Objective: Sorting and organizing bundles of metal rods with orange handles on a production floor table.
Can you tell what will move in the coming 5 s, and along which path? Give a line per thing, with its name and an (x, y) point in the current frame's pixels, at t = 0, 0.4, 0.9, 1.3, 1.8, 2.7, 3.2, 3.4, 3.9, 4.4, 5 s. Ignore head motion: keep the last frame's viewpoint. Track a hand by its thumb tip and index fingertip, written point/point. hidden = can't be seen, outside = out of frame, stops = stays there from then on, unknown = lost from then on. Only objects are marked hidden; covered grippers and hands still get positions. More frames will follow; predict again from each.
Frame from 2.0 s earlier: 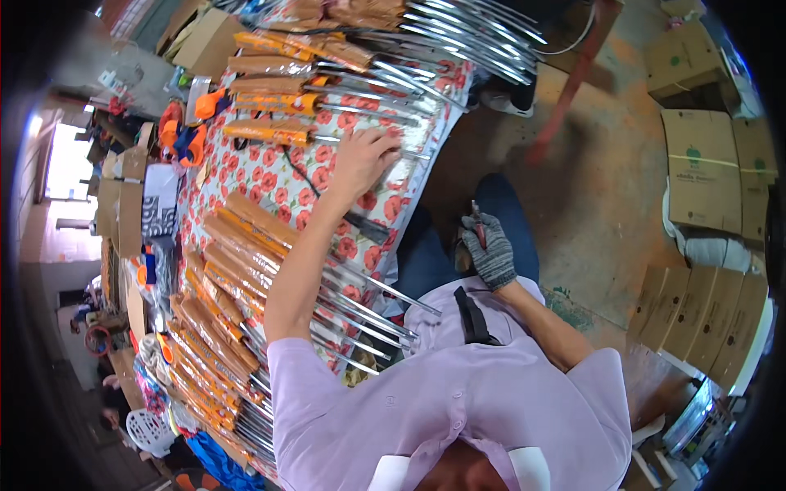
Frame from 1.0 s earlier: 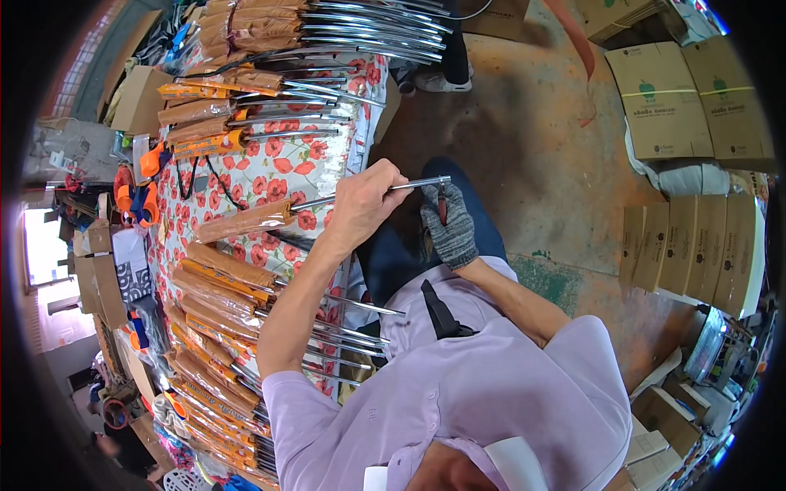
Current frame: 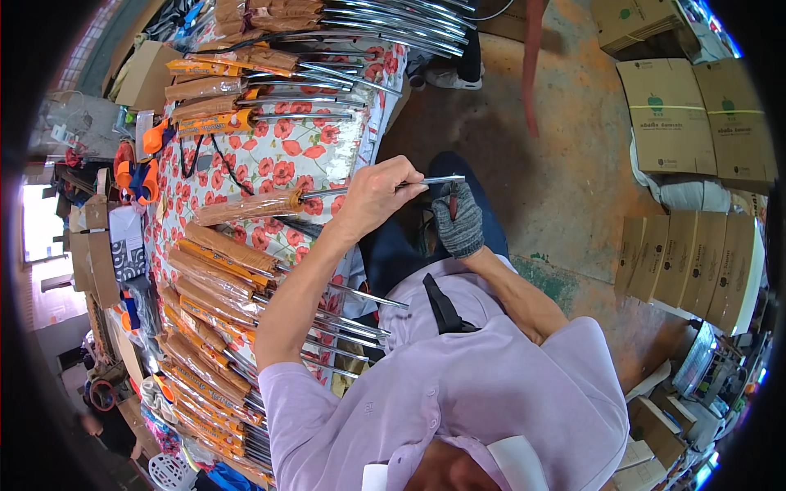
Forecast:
small red-handled pliers: (453, 203) (439, 207) (424, 213) (436, 206) (454, 202) (455, 203) (460, 206) (455, 208) (451, 213) (431, 216) (458, 204)
metal rod with orange sleeve: (300, 199) (285, 221) (255, 323) hidden hidden hidden hidden hidden hidden hidden hidden
metal rod with orange sleeve: (252, 120) (252, 120) (252, 120) (252, 120) (292, 168) (314, 198) (317, 198) (315, 203) (261, 310) (252, 326) hidden
metal rod with orange sleeve: hidden hidden hidden hidden (233, 127) (233, 127) (233, 127) (233, 127) (233, 127) (233, 127) (267, 152)
left hand: (418, 187)/(412, 180) (401, 240)/(420, 224) (354, 354)/(356, 342) (302, 176)/(296, 156) (372, 174)/(373, 165) (407, 191)/(406, 180) (411, 192)/(411, 182) (406, 194)/(406, 184) (369, 326)/(379, 314) (330, 342)/(327, 329) (347, 158)/(351, 146)
right hand: (435, 201)/(441, 188) (437, 215)/(438, 194) (416, 225)/(414, 203) (421, 218)/(422, 199) (438, 213)/(442, 192) (436, 207)/(446, 182) (439, 210)/(444, 189) (436, 213)/(440, 195) (441, 219)/(442, 198) (423, 227)/(423, 208) (443, 213)/(448, 193)

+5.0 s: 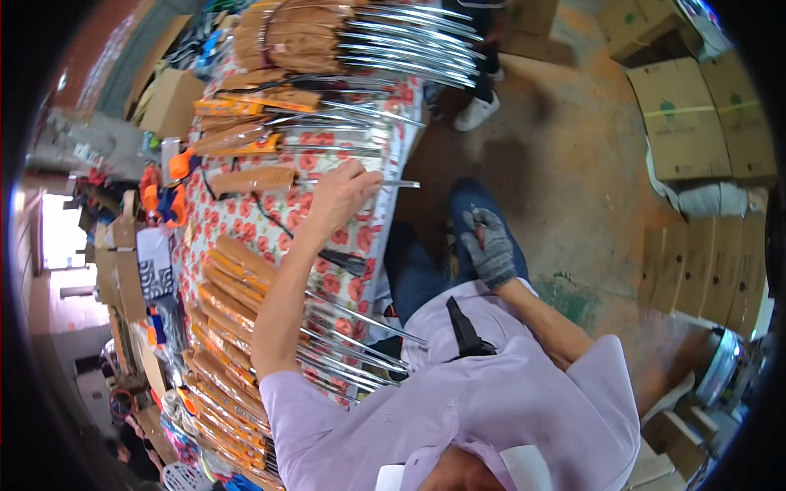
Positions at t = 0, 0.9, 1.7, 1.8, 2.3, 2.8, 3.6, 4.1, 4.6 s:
small red-handled pliers: (479, 228) (479, 229) (483, 229) (484, 230) (467, 242) (452, 252) (470, 227) (481, 219) (482, 220)
metal rod with orange sleeve: (295, 180) (337, 219) (340, 221) (342, 221) (336, 227) (285, 299) hidden hidden hidden
metal rod with orange sleeve: (278, 145) (278, 145) (278, 145) (278, 145) (278, 145) (278, 145) (289, 158) (330, 204) (334, 210)
left hand: (371, 186)/(375, 175) (443, 216)/(445, 206) (446, 216)/(449, 207) (446, 216)/(448, 207) (441, 245)/(437, 231) (363, 337)/(366, 324) (364, 168)/(365, 157) (435, 199)/(436, 188) (440, 206)/(439, 195)
right hand: (465, 237)/(470, 218) (457, 234)/(469, 210) (466, 233)/(475, 214) (466, 233)/(476, 215) (469, 242)/(472, 225) (441, 262)/(438, 248) (455, 236)/(456, 220) (460, 226)/(466, 203) (463, 221)/(475, 199)

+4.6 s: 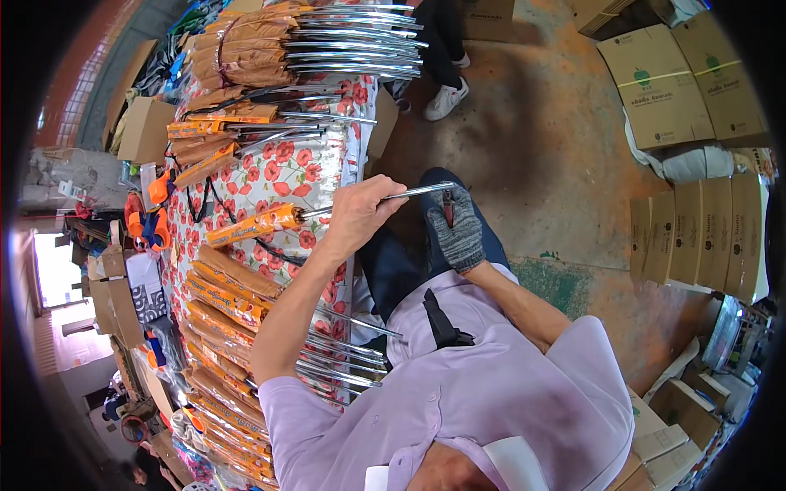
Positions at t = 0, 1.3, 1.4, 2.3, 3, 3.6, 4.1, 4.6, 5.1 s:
small red-handled pliers: (448, 209) (454, 212) (454, 211) (452, 213) (435, 228) (453, 213) (444, 214) (452, 223) (446, 231)
metal rod with orange sleeve: (298, 216) (303, 222) (302, 223) (300, 227) (269, 330) hidden hidden hidden hidden
metal rod with orange sleeve: hidden hidden hidden hidden hidden (231, 155) (248, 184) (296, 213) (300, 220)
metal rod with orange sleeve: hidden hidden hidden hidden hidden hidden (247, 165) (290, 194) (290, 194)
left hand: (400, 200)/(397, 189) (409, 201)/(410, 191) (408, 200)/(410, 191) (407, 203)/(408, 194) (358, 360)/(363, 350) (270, 151)/(264, 129) (304, 188)/(315, 171) (372, 199)/(386, 179) (391, 221)/(388, 209)
right hand: (429, 212)/(440, 188) (433, 213)/(444, 191) (433, 213)/(444, 192) (434, 216)/(442, 202) (421, 238)/(413, 219) (436, 223)/(440, 201) (428, 226)/(431, 206) (432, 234)/(437, 211) (426, 239)/(438, 212)

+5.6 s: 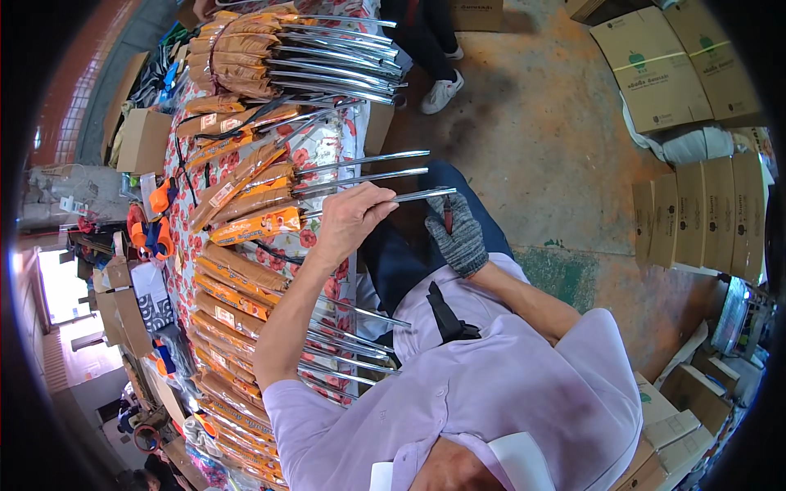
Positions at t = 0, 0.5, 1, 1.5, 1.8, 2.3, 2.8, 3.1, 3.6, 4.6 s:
small red-handled pliers: (447, 215) (450, 213) (454, 212) (449, 221) (447, 226) (439, 221) (458, 224) (457, 223) (461, 226) (469, 231)
metal rod with orange sleeve: (298, 217) (301, 217) (307, 217) (304, 229) (288, 308) hidden hidden hidden hidden hidden
metal rod with orange sleeve: (280, 146) (280, 146) (280, 146) (280, 146) (280, 146) (280, 146) (292, 179) (298, 235) (318, 236) (312, 245)
left hand: (392, 205)/(389, 194) (392, 206)/(390, 195) (397, 204)/(394, 193) (403, 235)/(416, 217) (381, 334)/(392, 319) (308, 184)/(302, 168) (317, 176)/(332, 155) (329, 234)/(345, 210) (371, 235)/(376, 212) (406, 227)/(407, 218)
right hand: (426, 224)/(436, 194) (430, 219)/(438, 191) (432, 218)/(436, 197) (450, 223)/(452, 197) (435, 234)/(431, 214) (423, 232)/(420, 211) (440, 232)/(440, 213) (435, 232)/(439, 207) (437, 232)/(442, 208) (447, 233)/(450, 207)

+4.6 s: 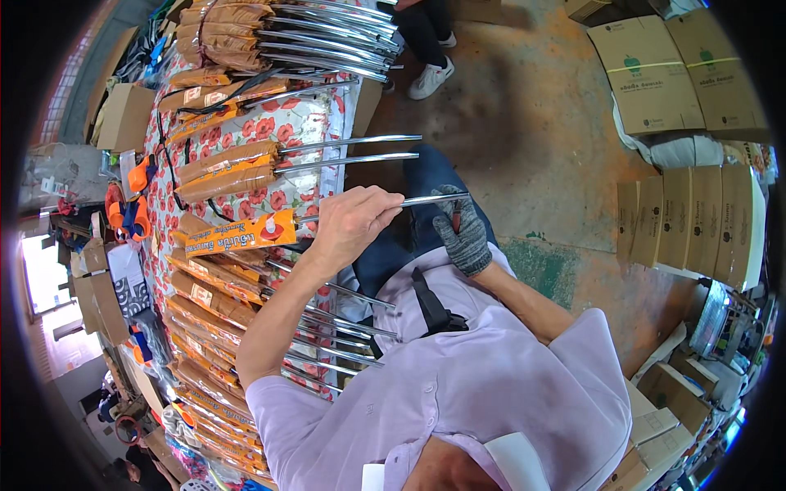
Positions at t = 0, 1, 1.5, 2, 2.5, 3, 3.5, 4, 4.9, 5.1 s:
small red-handled pliers: (457, 217) (451, 220) (435, 230) (436, 207) (450, 198) (443, 198) (441, 197) (445, 195) (429, 218) (424, 215)
metal rod with orange sleeve: (295, 225) (287, 233) (263, 302) hidden hidden hidden hidden hidden hidden hidden
metal rod with orange sleeve: (274, 172) (274, 172) (274, 172) (271, 175) (288, 183) (290, 184) (290, 182) (295, 180) (253, 336) hidden
left hand: (393, 209)/(395, 199) (389, 212)/(390, 202) (351, 319)/(358, 306) (350, 177)/(346, 155) (391, 184)/(394, 173) (393, 184)/(397, 172) (393, 181)/(397, 171) (398, 178)/(403, 167) (342, 365)/(339, 354) (330, 310)/(325, 288)
right hand: (434, 219)/(438, 192) (432, 224)/(439, 213) (423, 245)/(415, 223) (417, 218)/(416, 196) (432, 200)/(444, 176) (425, 201)/(437, 172) (422, 199)/(430, 172) (427, 195)/(436, 180) (417, 228)/(407, 209) (411, 224)/(407, 203)

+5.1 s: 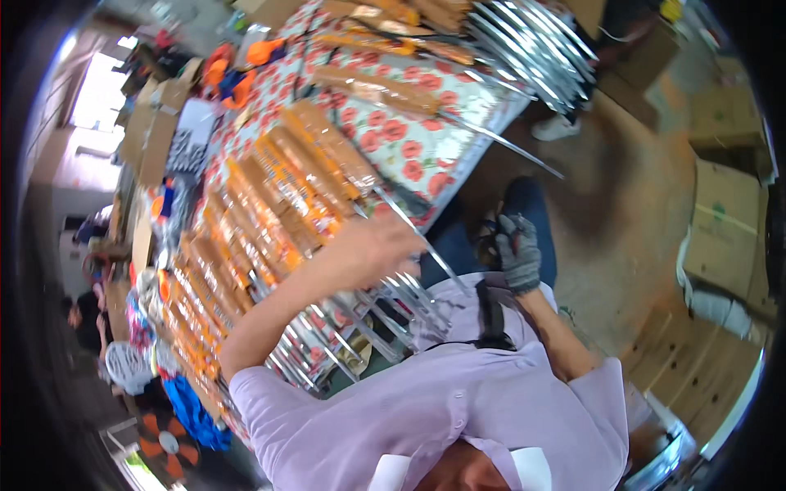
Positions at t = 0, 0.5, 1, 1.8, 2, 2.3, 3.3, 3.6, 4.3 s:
small red-handled pliers: (515, 238) (542, 235) (543, 231) (543, 230) (545, 229) (536, 235) (535, 225) (541, 229) (537, 224)
metal rod with orange sleeve: (438, 108) (432, 120) (440, 139) (437, 142) (440, 140) (418, 147) (383, 179) stops
metal rod with orange sleeve: (414, 49) (414, 49) (414, 49) (414, 49) (414, 49) (414, 49) (414, 49) (415, 56) (442, 131)
left hand: (412, 273)/(420, 250) (519, 176)/(526, 167) (531, 194)/(537, 186) (531, 196)/(536, 190) (533, 196)/(539, 188) (524, 198)/(534, 189) (423, 137)/(429, 117) (464, 85)/(466, 69) (497, 170)/(499, 160)
right hand: (499, 239)/(506, 220) (523, 231)/(535, 217) (527, 224)/(539, 212) (528, 221)/(545, 208) (530, 220)/(542, 214) (520, 226)/(531, 215) (520, 224)/(526, 210) (526, 227)/(534, 213) (520, 219)/(532, 204)

